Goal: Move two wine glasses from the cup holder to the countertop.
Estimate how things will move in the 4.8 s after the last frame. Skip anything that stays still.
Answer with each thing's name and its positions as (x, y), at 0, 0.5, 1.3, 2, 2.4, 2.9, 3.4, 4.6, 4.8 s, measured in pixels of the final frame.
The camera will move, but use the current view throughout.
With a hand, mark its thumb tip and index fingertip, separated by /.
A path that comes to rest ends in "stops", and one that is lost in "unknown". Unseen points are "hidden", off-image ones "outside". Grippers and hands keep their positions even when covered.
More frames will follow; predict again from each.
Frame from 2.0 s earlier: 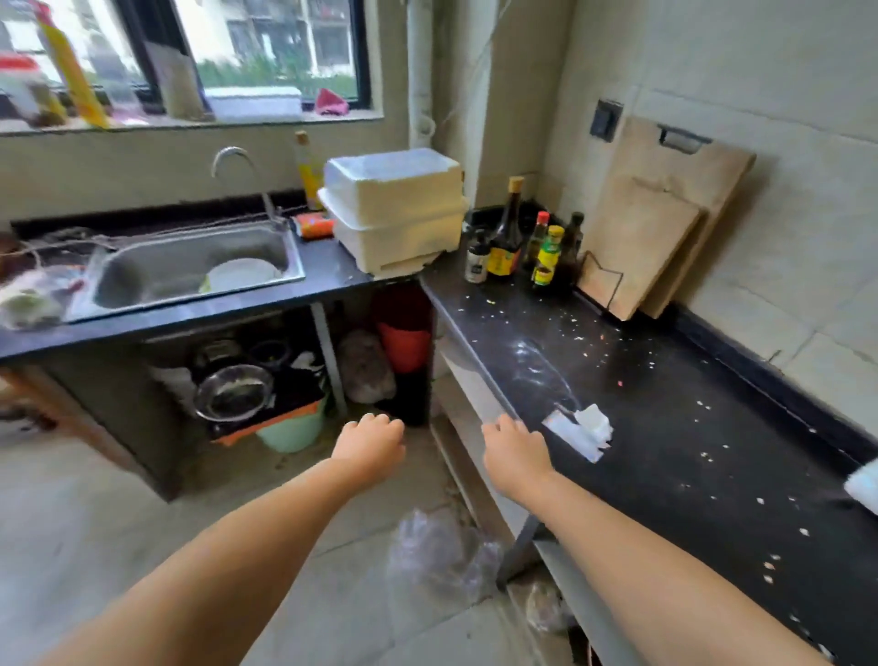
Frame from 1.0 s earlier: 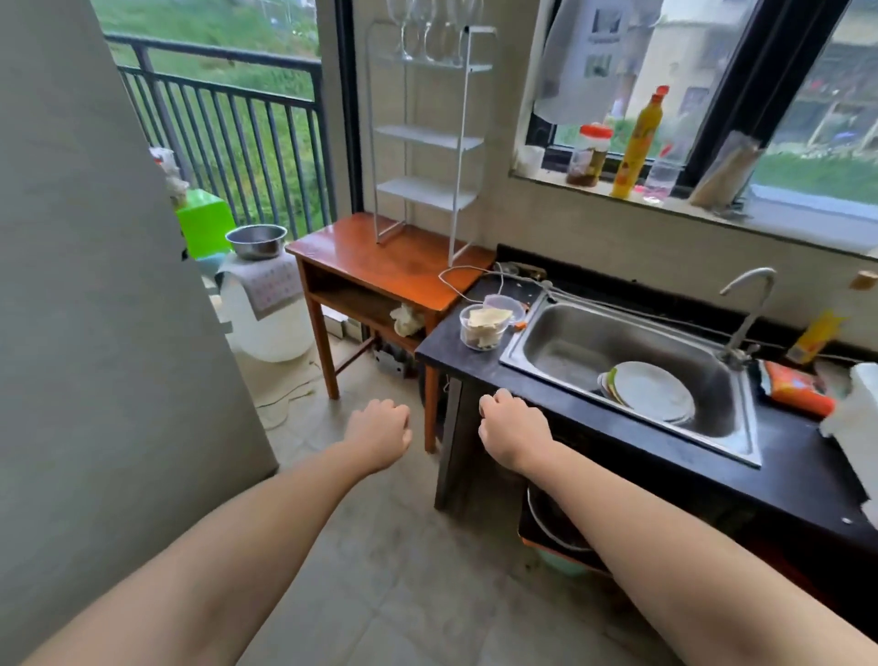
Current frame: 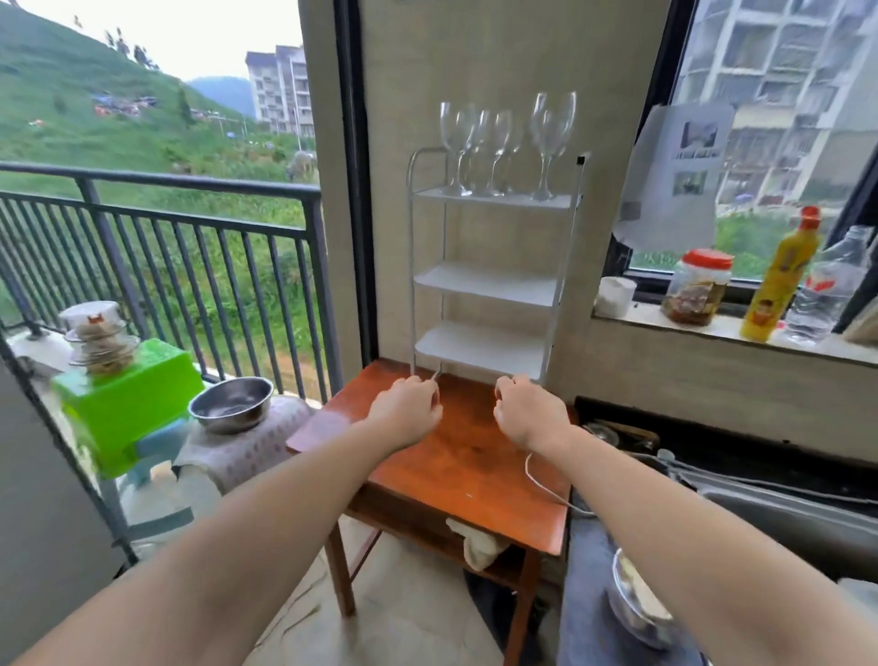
small clear wine glass: (499, 141) (499, 141) (497, 145) (456, 164) (440, 336) (526, 655) hidden hidden hidden
large clear wine glass: (551, 133) (551, 133) (556, 135) (537, 162) (524, 349) outside hidden hidden hidden
left hand: (440, 400)/(435, 403) (480, 198)/(479, 215) (496, 180)/(503, 183) (468, 198)/(473, 203) (448, 371)/(455, 379) outside unknown
right hand: (501, 396)/(501, 394) (511, 197)/(510, 200) (546, 168)/(548, 169) (521, 194)/(511, 207) (510, 381)/(498, 390) outside unknown

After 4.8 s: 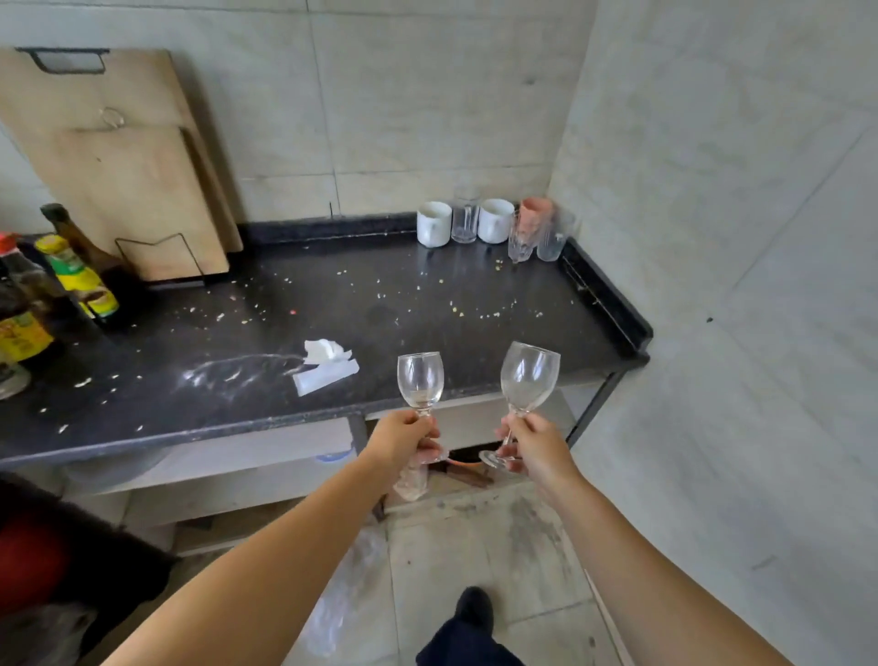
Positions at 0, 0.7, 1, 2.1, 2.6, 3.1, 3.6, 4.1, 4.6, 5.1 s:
small clear wine glass: (421, 386) (444, 246) (446, 235) (448, 239) (448, 239) hidden hidden hidden hidden hidden
large clear wine glass: (527, 383) (503, 241) (492, 230) (480, 224) (480, 224) hidden hidden hidden hidden hidden
left hand: (431, 419)/(437, 429) (449, 270)/(454, 270) (450, 258)/(455, 256) (438, 262)/(434, 257) (343, 295)/(335, 303) outside unknown
right hand: (510, 415)/(500, 424) (496, 265)/(492, 268) (485, 252)/(480, 256) (481, 266)/(480, 263) (391, 278)/(376, 274) (224, 537)/(181, 536) outside unknown

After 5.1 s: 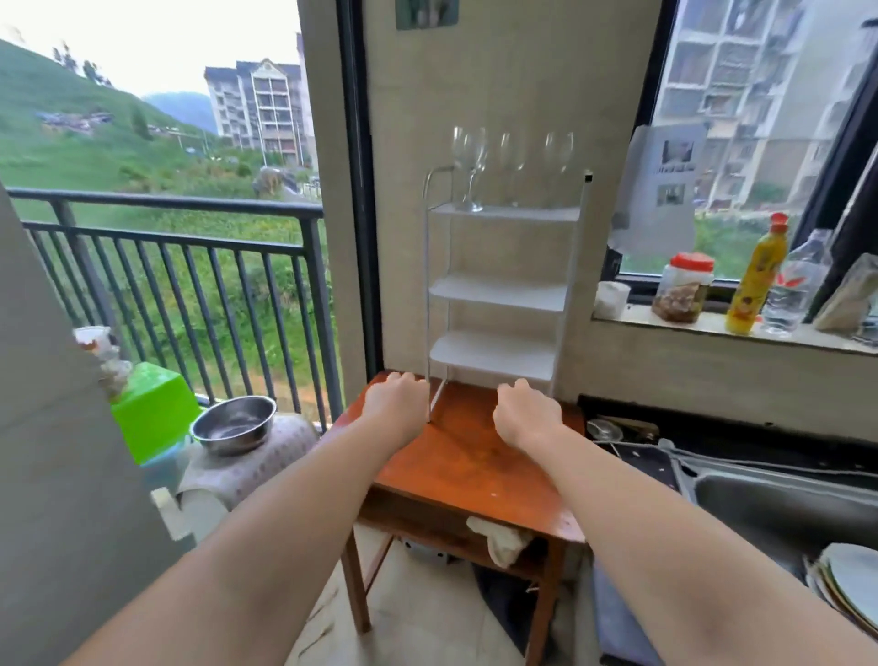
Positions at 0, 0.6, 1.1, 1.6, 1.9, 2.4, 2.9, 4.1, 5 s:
medium clear wine glass: (469, 158) (469, 158) (470, 162) (474, 159) (447, 148) (446, 272) (635, 622) hidden hidden
small clear wine glass: (558, 158) (558, 158) (559, 162) (541, 150) (531, 140) (562, 277) outside hidden hidden
left hand: (421, 393)/(417, 389) (460, 201)/(461, 212) (466, 191)/(471, 202) (470, 186)/(471, 195) (444, 184)/(448, 192) (437, 309)/(444, 317) (601, 656)/(597, 664) unknown
right hand: (509, 402)/(506, 398) (514, 190)/(514, 192) (534, 191)/(538, 186) (536, 175)/(532, 176) (526, 173)/(521, 175) (560, 311)/(548, 314) outside unknown

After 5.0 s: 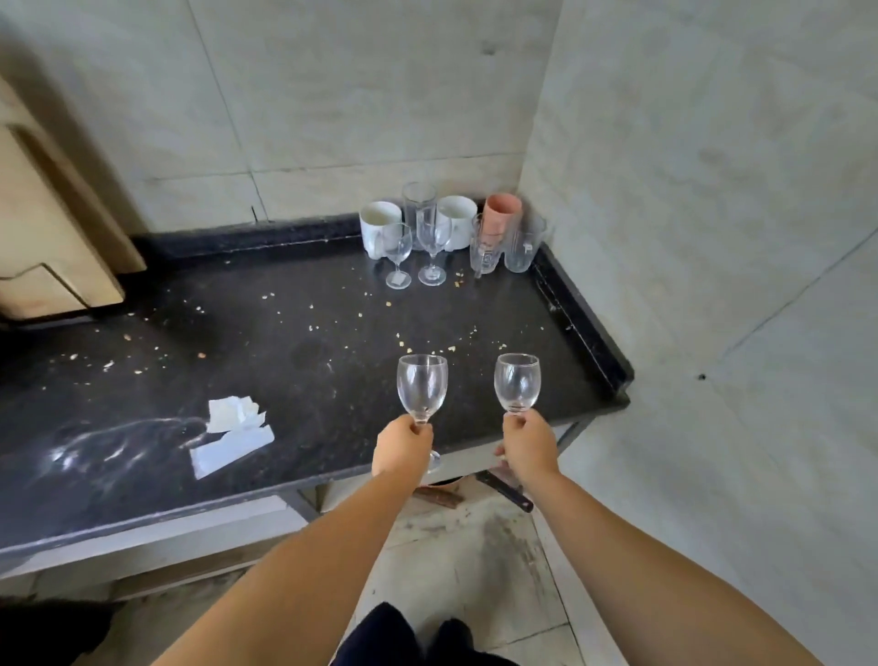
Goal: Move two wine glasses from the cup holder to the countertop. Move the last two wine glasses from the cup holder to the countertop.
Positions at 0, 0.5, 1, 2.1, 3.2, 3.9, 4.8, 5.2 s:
medium clear wine glass: (423, 391) (471, 279) (497, 252) (514, 250) (514, 250) hidden hidden hidden
small clear wine glass: (517, 387) (528, 286) (537, 265) (541, 261) (541, 261) hidden hidden hidden
left hand: (420, 429)/(425, 441) (466, 321)/(468, 330) (496, 293)/(499, 299) (489, 289)/(483, 285) (290, 315)/(284, 310) outside unknown
right hand: (513, 414)/(504, 422) (529, 318)/(524, 327) (526, 289)/(526, 295) (535, 297)/(541, 291) (345, 289)/(332, 283) outside unknown

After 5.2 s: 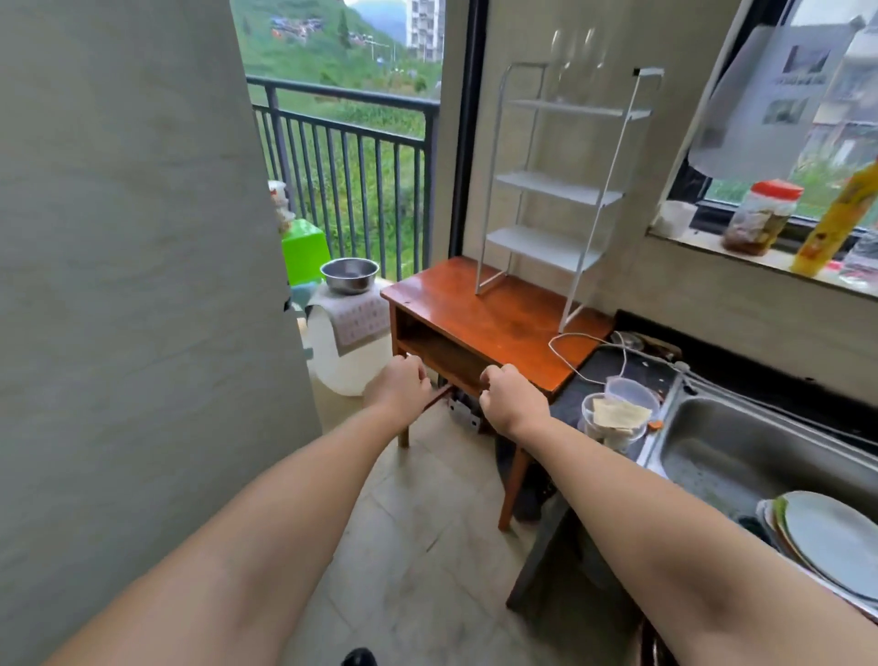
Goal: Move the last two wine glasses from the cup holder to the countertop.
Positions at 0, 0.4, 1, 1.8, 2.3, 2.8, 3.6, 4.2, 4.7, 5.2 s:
small clear wine glass: (561, 58) (561, 58) (561, 58) (566, 59) (545, 54) (501, 56) (492, 315) outside outside hidden
small clear wine glass: (594, 58) (594, 58) (594, 58) (597, 59) (599, 45) (570, 45) (532, 352) outside outside hidden
left hand: (423, 374)/(423, 381) (439, 250)/(439, 255) (526, 98)/(525, 111) (559, 87)/(564, 93) (545, 84)/(547, 85) (501, 90)/(505, 92) (480, 344)/(477, 352) outside outside unknown
right hand: (485, 386)/(484, 378) (486, 258)/(488, 252) (562, 94)/(562, 91) (587, 90)/(579, 89) (584, 82)/(576, 82) (551, 85)/(534, 84) (510, 381)/(498, 371) outside outside unknown

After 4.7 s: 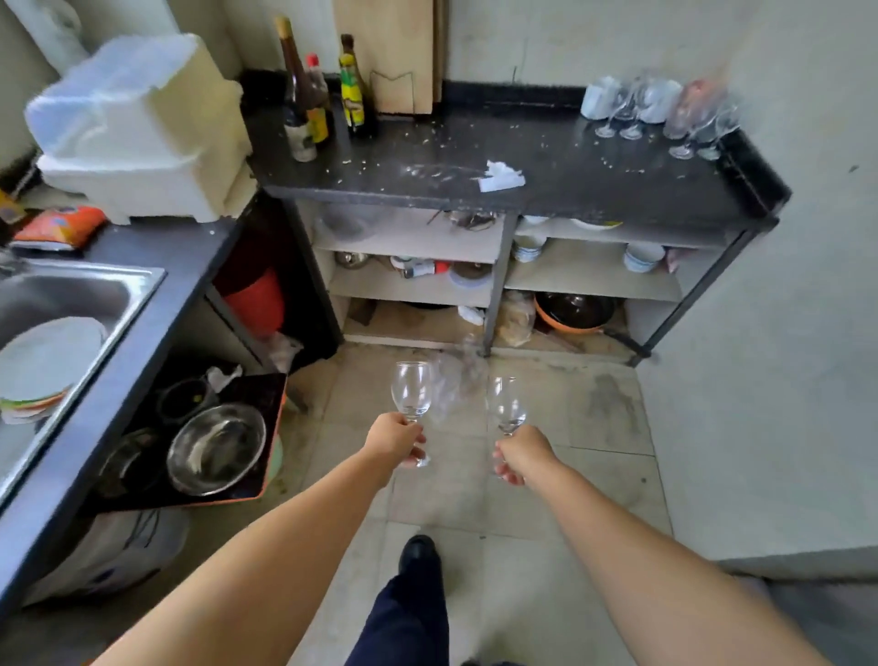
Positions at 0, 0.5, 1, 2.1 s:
small clear wine glass: (413, 393) (537, 258) (628, 169) (621, 109)
small clear wine glass: (508, 405) (602, 289) (678, 188) (651, 122)
left hand: (413, 430)/(421, 436) (527, 293)/(528, 299) (616, 204)/(618, 207) (617, 135)/(622, 135)
right hand: (505, 448)/(497, 447) (586, 326)/(580, 324) (666, 223)/(658, 225) (640, 138)/(635, 142)

